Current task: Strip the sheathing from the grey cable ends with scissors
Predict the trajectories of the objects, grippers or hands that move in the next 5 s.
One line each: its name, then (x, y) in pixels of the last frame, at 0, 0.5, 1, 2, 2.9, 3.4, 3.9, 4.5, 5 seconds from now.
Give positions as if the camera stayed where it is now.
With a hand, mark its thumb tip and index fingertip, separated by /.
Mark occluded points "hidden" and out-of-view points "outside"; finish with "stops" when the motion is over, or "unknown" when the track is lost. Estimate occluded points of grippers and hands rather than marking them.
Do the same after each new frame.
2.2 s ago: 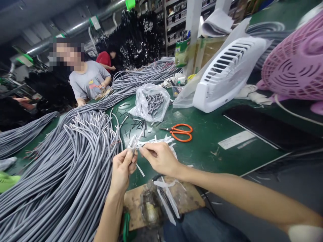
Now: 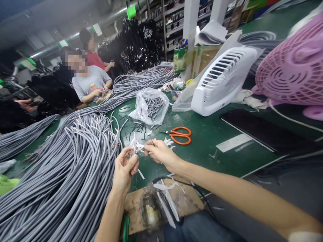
thin metal pick tool: (153, 143) (150, 153) (144, 156) (151, 152) (153, 151) hidden hidden (145, 139) (147, 141)
left hand: (139, 155)/(134, 150) (137, 153)/(132, 147) (138, 154)/(133, 149) (140, 156)/(137, 154) (141, 155)/(140, 155) (137, 156)/(137, 155) (139, 159)/(141, 157) (138, 150)/(140, 159) (127, 146)/(131, 155)
right hand: (144, 144)/(147, 148) (140, 154)/(140, 150) (142, 155)/(137, 155) (144, 148)/(146, 155) (143, 148)/(147, 159) (145, 151)/(148, 157) (143, 154)/(145, 160) (134, 139)/(134, 140) (136, 139)/(148, 150)

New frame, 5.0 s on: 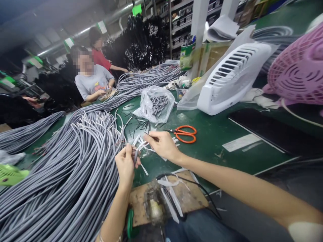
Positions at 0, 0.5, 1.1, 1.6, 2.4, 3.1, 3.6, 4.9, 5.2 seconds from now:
grey cable with coloured inner wires: (136, 156) (128, 156) (132, 150) (136, 152) (136, 155) (137, 150) (138, 150) (134, 148) (135, 150)
thin metal pick tool: (153, 137) (152, 139) hidden hidden (155, 148) hidden hidden (155, 143) (146, 155)
left hand: (133, 142)/(136, 150) (113, 141)/(117, 147) (136, 153)/(134, 150) (134, 152)/(136, 154) (139, 153)/(138, 148) (140, 150)/(139, 147) (138, 149)/(140, 147) (136, 146)/(135, 144) (134, 145)/(135, 150)
right hand: (142, 135)/(153, 147) (141, 135)/(149, 148) (145, 143)/(148, 145) (145, 147)/(149, 148) (139, 146)/(148, 159) (145, 144)/(147, 147) (145, 145)/(147, 148) (143, 148)/(149, 137) (134, 158)/(136, 153)

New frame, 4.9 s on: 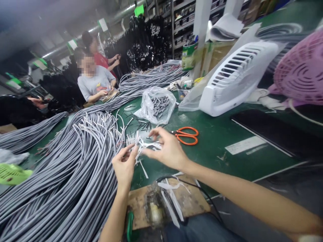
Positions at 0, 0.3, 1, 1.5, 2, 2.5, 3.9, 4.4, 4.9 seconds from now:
grey cable with coloured inner wires: (134, 149) (136, 152) (137, 157) (139, 152) (136, 150) (133, 149) (136, 154) (140, 164) (135, 156)
thin metal pick tool: (155, 145) (147, 157) (153, 148) (154, 146) (153, 144) (157, 140) hidden hidden hidden
left hand: (137, 147)/(136, 145) (135, 147)/(135, 151) (127, 147)/(128, 153) (138, 154)/(133, 140) (133, 152)/(142, 156) (135, 149)/(137, 146) (139, 154)/(141, 154) (146, 156)/(149, 160) (138, 154)/(140, 154)
right hand: (144, 150)/(149, 138) (134, 159)/(137, 155) (142, 152)/(145, 154) (142, 149)/(144, 153) (142, 147)/(144, 150) (147, 136)/(146, 136) (148, 150)/(145, 148) (152, 142)/(149, 139) (153, 142)/(146, 144)

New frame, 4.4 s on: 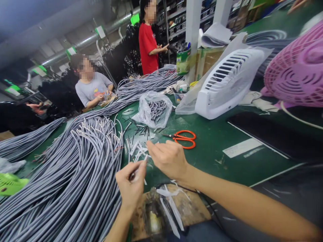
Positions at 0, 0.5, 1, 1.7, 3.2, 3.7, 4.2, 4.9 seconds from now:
grey cable with coloured inner wires: (137, 171) (132, 163) (134, 164) (137, 164) (135, 163) (136, 163) (139, 160) (142, 159)
thin metal pick tool: hidden hidden hidden (157, 155) (154, 155) (155, 161) (157, 149) (158, 150)
left hand: (143, 162)/(146, 166) (135, 161)/(138, 160) (137, 162)/(141, 164) (139, 162)/(142, 169) (138, 162)/(140, 170) (142, 162)/(143, 169) (142, 165)/(144, 162) (144, 162)/(147, 167)
right hand: (148, 148)/(146, 145) (149, 149)/(143, 150) (148, 152)/(142, 153) (141, 156)/(146, 163) (147, 158)/(145, 162) (140, 159)/(138, 150) (146, 148)/(154, 157) (147, 148)/(151, 157)

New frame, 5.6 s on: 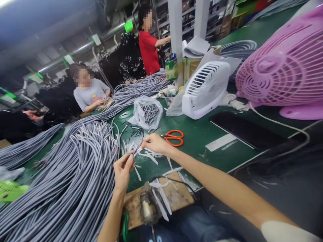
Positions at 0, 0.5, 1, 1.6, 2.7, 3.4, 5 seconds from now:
orange-handled scissors: (172, 138) (169, 137) (156, 153) (149, 164) (143, 147) (145, 146) (163, 138)
grey cable with coloured inner wires: (134, 154) (134, 153) (121, 163) (127, 166) (125, 155) (131, 155) hidden
thin metal pick tool: (153, 160) (157, 170) stops
left hand: (132, 155)/(133, 152) (134, 157)/(135, 150) (125, 161)/(123, 164) (130, 163)/(130, 164) (127, 153)/(129, 153) (133, 158)/(130, 156) unknown
right hand: (141, 143)/(141, 149) (175, 140)/(169, 140) (151, 155)/(156, 151) (137, 170)/(155, 162) (130, 152)/(139, 148) (131, 152)/(141, 148) (163, 138)/(162, 136)

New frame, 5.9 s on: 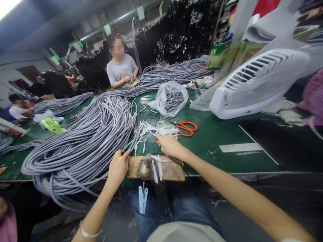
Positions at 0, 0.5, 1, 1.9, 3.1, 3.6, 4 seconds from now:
grey cable with white-wrapped end: (129, 149) (127, 128) (157, 119) (153, 119) (151, 121) (153, 122) (148, 125)
thin metal pick tool: (155, 136) (165, 125) (178, 109) (169, 125) (166, 126) (167, 126) hidden
left hand: (128, 156)/(131, 152) (123, 134)/(122, 134) (161, 122)/(160, 122) (153, 122)/(153, 118) (151, 123)/(152, 123) stops
right hand: (160, 143)/(155, 140) (144, 128)/(142, 126) (161, 107)/(163, 117) (160, 117)/(158, 121) (158, 121)/(157, 125) (157, 120)/(156, 125) (153, 127)/(150, 131)

